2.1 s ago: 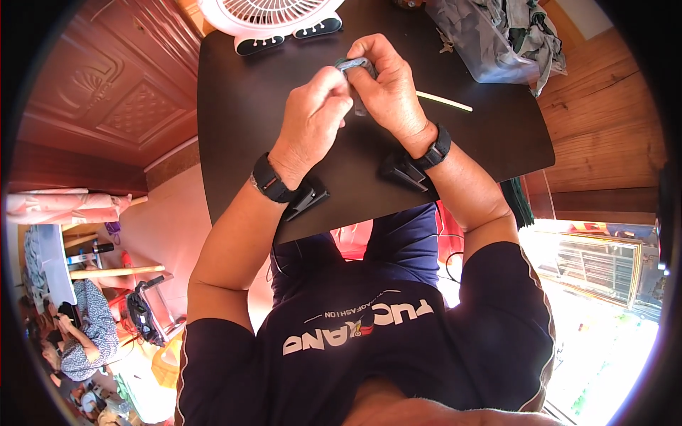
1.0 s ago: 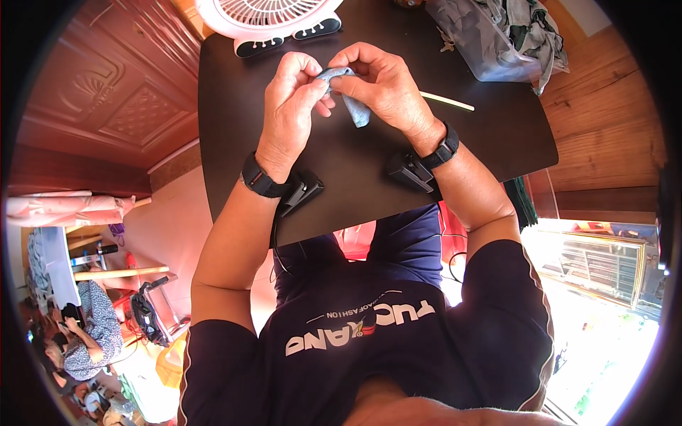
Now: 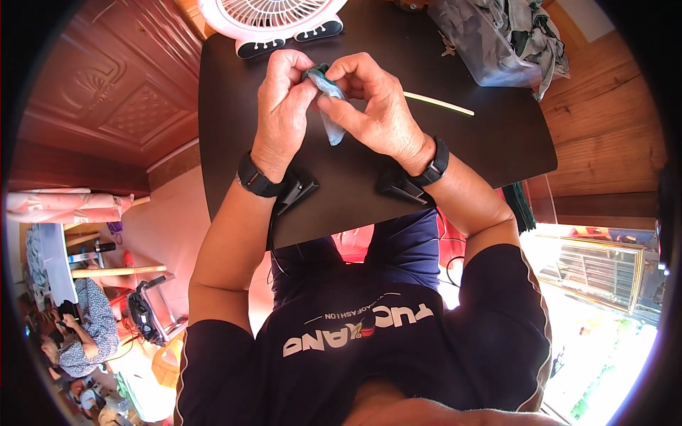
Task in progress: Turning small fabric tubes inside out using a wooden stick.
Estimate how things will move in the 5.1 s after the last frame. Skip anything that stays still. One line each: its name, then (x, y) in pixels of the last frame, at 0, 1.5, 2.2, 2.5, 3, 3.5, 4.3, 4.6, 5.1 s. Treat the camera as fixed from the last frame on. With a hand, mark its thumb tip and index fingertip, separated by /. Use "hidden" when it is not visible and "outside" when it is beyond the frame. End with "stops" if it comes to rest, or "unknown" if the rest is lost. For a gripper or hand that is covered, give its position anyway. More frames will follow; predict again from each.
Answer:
gray and dark green fabric tube: (330, 102) (348, 106) (354, 84) (351, 86) (355, 78) (348, 88) (345, 90) (333, 83) (322, 96)
left hand: (317, 79)/(312, 65) (315, 86)/(306, 88) (318, 91)/(315, 105) (315, 94)/(309, 109) (323, 93)/(316, 103) (320, 89)/(313, 90) (319, 87)/(311, 98) (304, 85)/(303, 93) (287, 82)/(296, 80)
right hand: (322, 98)/(338, 82) (329, 91)/(344, 79) (335, 86)/(344, 76) (339, 87)/(345, 78) (341, 80)/(351, 67) (340, 91)/(343, 78) (341, 90)/(345, 77) (330, 91)/(337, 78) (329, 88)/(331, 74)

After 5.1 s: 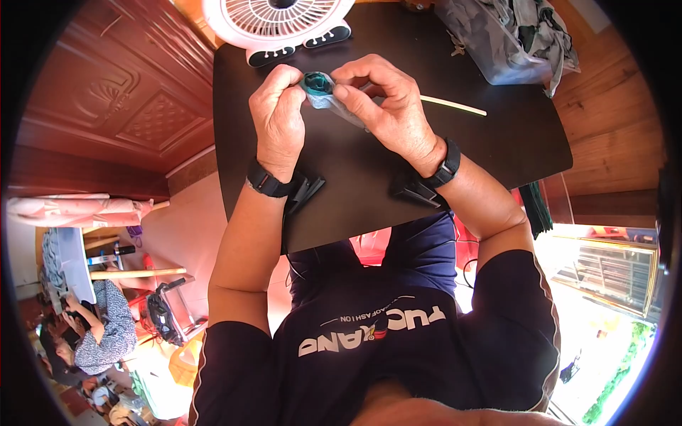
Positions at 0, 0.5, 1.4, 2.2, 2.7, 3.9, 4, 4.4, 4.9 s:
gray and dark green fabric tube: (332, 103) (332, 125) (343, 120) (339, 118) (346, 130) (328, 128) (332, 128) (329, 121) (330, 116)
left hand: (297, 90)/(306, 88) (319, 94)/(322, 94) (325, 94)/(320, 89) (315, 89)/(326, 88) (326, 86)/(343, 86) (309, 95)/(326, 86) (308, 96)/(328, 89) stops
right hand: (339, 95)/(339, 81) (345, 105)/(345, 94) (352, 94)/(354, 91) (340, 104)/(341, 90) (344, 103)/(346, 96) (339, 107)/(339, 95) (340, 105)/(338, 93) stops

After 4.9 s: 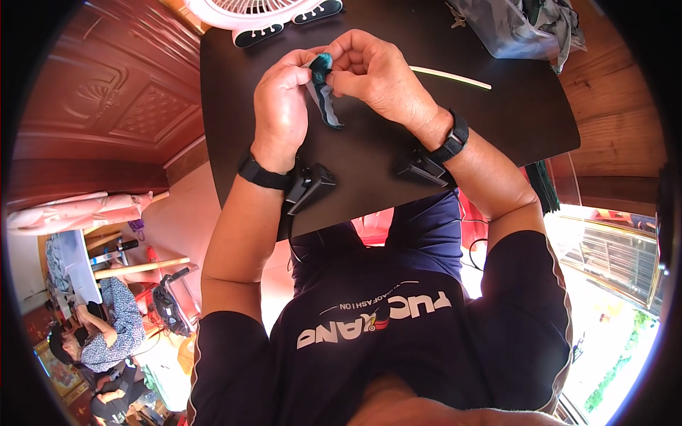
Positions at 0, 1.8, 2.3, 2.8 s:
gray and dark green fabric tube: (322, 92) (306, 81) (311, 96) (302, 80)
left hand: (303, 71)/(322, 62) (294, 64)/(297, 61) (305, 71)/(318, 73) (290, 72)/(302, 79)
right hand: (331, 80)/(328, 63) (342, 50)/(352, 46) (338, 75)/(328, 65) (344, 44)/(343, 47)

